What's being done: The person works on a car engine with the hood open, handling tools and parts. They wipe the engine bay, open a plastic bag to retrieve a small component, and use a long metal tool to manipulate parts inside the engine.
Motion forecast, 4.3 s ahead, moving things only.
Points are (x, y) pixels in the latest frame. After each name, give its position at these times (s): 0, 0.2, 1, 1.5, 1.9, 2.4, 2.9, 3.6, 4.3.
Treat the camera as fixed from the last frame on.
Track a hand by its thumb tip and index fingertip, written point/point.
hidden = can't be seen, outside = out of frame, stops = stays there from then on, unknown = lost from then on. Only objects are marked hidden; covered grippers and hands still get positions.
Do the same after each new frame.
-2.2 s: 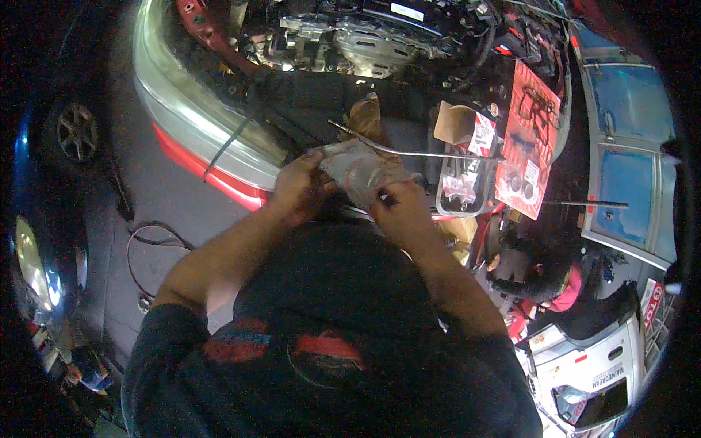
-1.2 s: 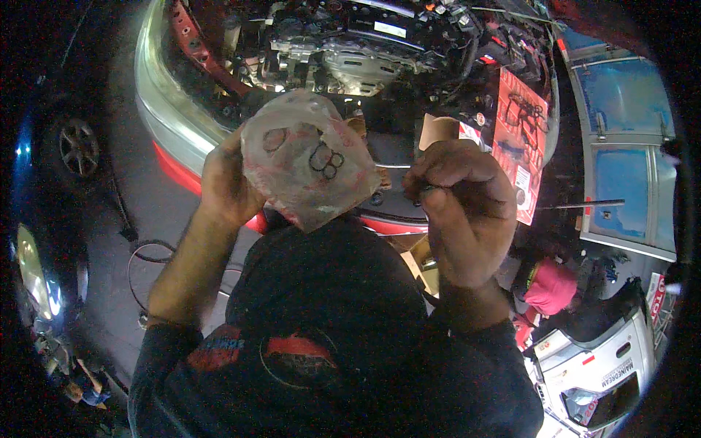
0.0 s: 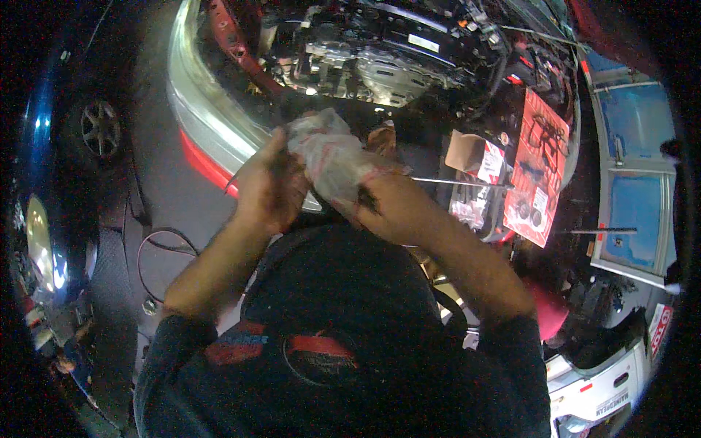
translucent plastic bag of O-rings: (332, 159) (344, 169) (358, 168) (365, 175) (365, 187) (348, 202) (396, 222) (465, 264) (512, 235)
left hand: (281, 126)/(320, 118) (296, 137)/(328, 129) (302, 139)/(334, 128) (308, 145)/(339, 142) (324, 169)/(343, 174) (331, 201)/(330, 200) (355, 207)/(349, 190) (471, 268)/(461, 243) (462, 209)/(462, 194)
right hand: (345, 202)/(341, 188) (349, 212)/(345, 194) (349, 192)/(340, 165) (351, 189)/(347, 168) (350, 199)/(346, 181) (349, 223)/(350, 208) (429, 271)/(424, 257) (476, 257)/(471, 239) (518, 242)/(516, 227)

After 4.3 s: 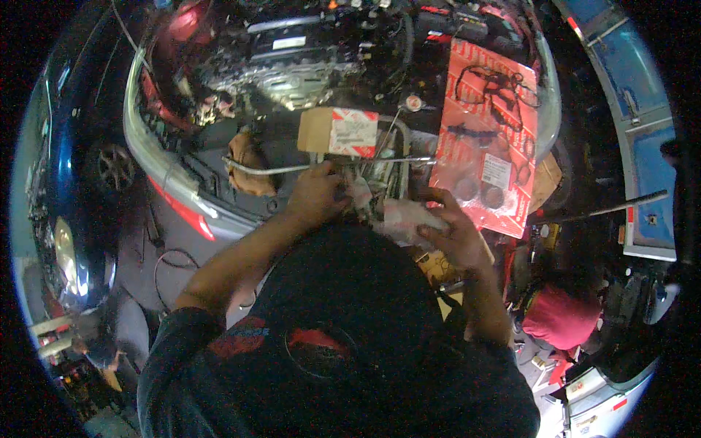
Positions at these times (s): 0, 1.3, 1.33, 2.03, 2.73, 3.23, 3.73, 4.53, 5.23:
long bent metal tube: (329, 165) (329, 165) (329, 165) (329, 165) (329, 165) (329, 165) (329, 165) (163, 125) (109, 171)
small red and white cardboard box: (341, 131) hidden hidden hidden (375, 199) (505, 84) (500, 96) (500, 96) (495, 90)
left hand: (345, 197)/(343, 180) (337, 145)/(340, 137) (337, 143)/(341, 137) (326, 130)/(325, 130) (366, 177)/(360, 171) (295, 184)/(298, 177) (246, 205)/(249, 206) (131, 85)/(149, 84) (105, 157)/(130, 144)
right hand: (421, 230)/(419, 208) (354, 168)/(349, 149) (352, 168)/(350, 151) (342, 189)/(348, 155) (386, 203)/(368, 179) (514, 99)/(520, 89) (424, 161)/(432, 143) (407, 170)/(421, 168) (489, 108)/(501, 101)

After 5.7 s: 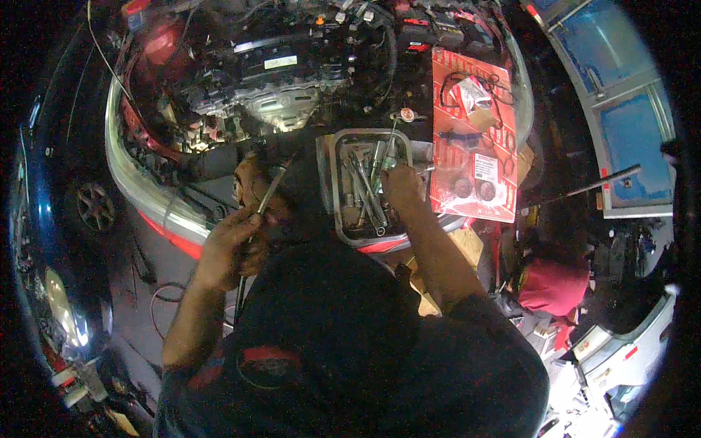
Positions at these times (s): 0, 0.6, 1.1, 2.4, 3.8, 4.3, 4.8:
long bent metal tube: (245, 250) (208, 248) (199, 251) (192, 256) (195, 269) (196, 269) (215, 233)
white sealant tube with nozzle: (387, 166) (392, 169) (235, 239) (214, 260) (222, 271) (224, 270) (241, 230)
left hand: (253, 216)/(266, 218) (243, 215)/(249, 215) (244, 246)/(245, 234) (213, 237)/(220, 262) (219, 253)/(217, 278) (217, 249)/(221, 278) (232, 205)/(241, 233)
right hand: (382, 177)/(395, 176) (376, 179)/(399, 165) (254, 243)/(263, 212) (246, 277)/(235, 224) (266, 280)/(236, 236) (264, 277)/(236, 234) (253, 241)/(266, 191)

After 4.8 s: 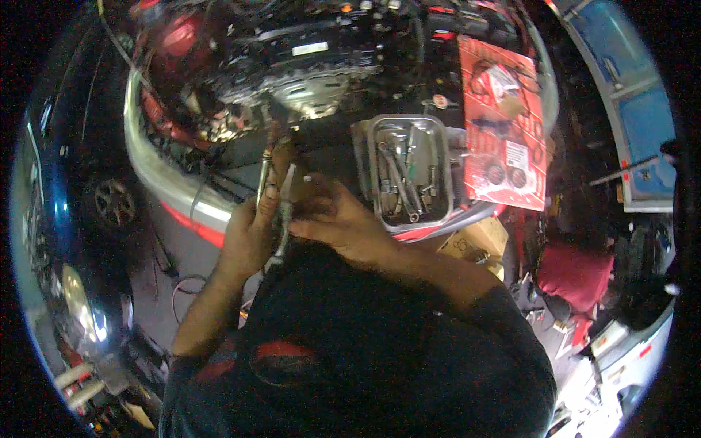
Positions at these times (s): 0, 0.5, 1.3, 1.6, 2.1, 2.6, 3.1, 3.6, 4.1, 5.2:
long bent metal tube: (257, 217) (262, 205) (167, 271) (168, 271) (165, 256) (185, 245) (119, 251) (112, 184) (83, 233) hidden
white sealant tube with nozzle: (285, 214) (419, 159) hidden hidden hidden hidden hidden (340, 202) stops
left hand: (272, 189)/(280, 218) (257, 180)/(276, 201) (191, 249)/(193, 233) (190, 249)/(190, 236) (181, 229)/(191, 227) (202, 218)/(218, 230) (131, 240)/(125, 224) (72, 181)/(81, 181) (29, 227)/(39, 238) unknown
right hand: (297, 226)/(307, 174) (425, 159)/(448, 138) (251, 242)/(197, 198) (257, 234)/(201, 203) (276, 204)/(202, 196) (275, 189)/(219, 156) (244, 195)/(202, 100) (250, 225)/(219, 157) (248, 241)/(200, 189) (243, 252)/(193, 215)

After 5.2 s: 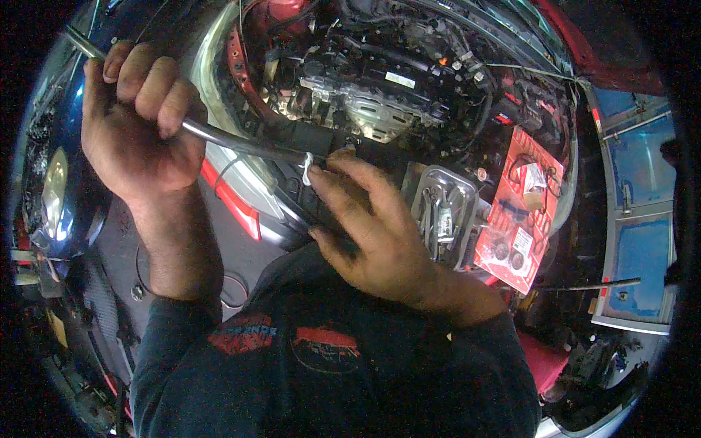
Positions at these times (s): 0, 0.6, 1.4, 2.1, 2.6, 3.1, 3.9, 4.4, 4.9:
long bent metal tube: hidden (171, 123) (164, 131) (145, 167) (137, 193) (135, 195) (149, 142) (144, 144) (181, 127)
right hand: (325, 229)/(314, 172) (350, 227)/(374, 157) (344, 238)/(347, 158) (347, 202)/(368, 115) (343, 206)/(349, 120) (346, 206)/(347, 118) (315, 234)/(339, 128) (327, 217)/(344, 121) (235, 226)/(263, 107)

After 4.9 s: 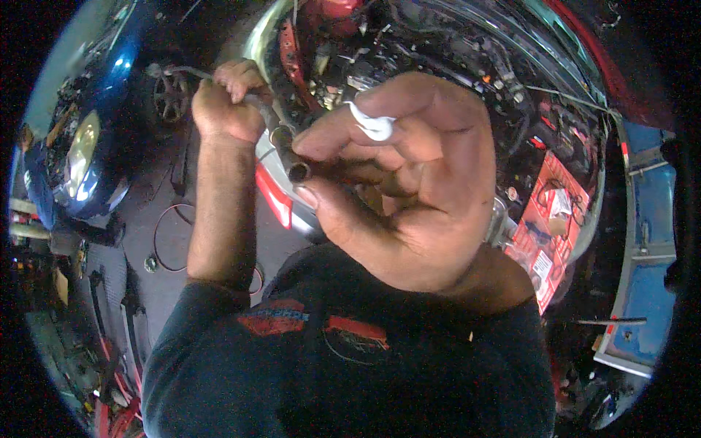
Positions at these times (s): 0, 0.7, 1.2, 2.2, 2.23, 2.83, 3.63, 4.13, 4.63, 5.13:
long bent metal tube: (248, 96) (117, 149) (108, 179) (189, 72) (192, 69) (178, 65) (232, 73) (200, 69) (182, 72) (173, 69)
left hand: (200, 77)/(216, 79) (107, 124)/(106, 134) (105, 156)/(105, 164) (222, 32)/(215, 45) (224, 31)/(217, 45) (185, 50)/(186, 51) (203, 69)/(233, 54) (166, 66)/(198, 66) (133, 76)/(174, 73) (120, 81)/(174, 67)
right hand: (311, 189)/(375, 81) (143, 227)/(104, 85) (126, 258)/(70, 153) (161, 182)/(142, 33) (173, 175)/(157, 23) (197, 134)/outside (333, 168)/(365, 117) (364, 201)/(364, 139) (320, 213)/(313, 104) (305, 207)/(305, 112)

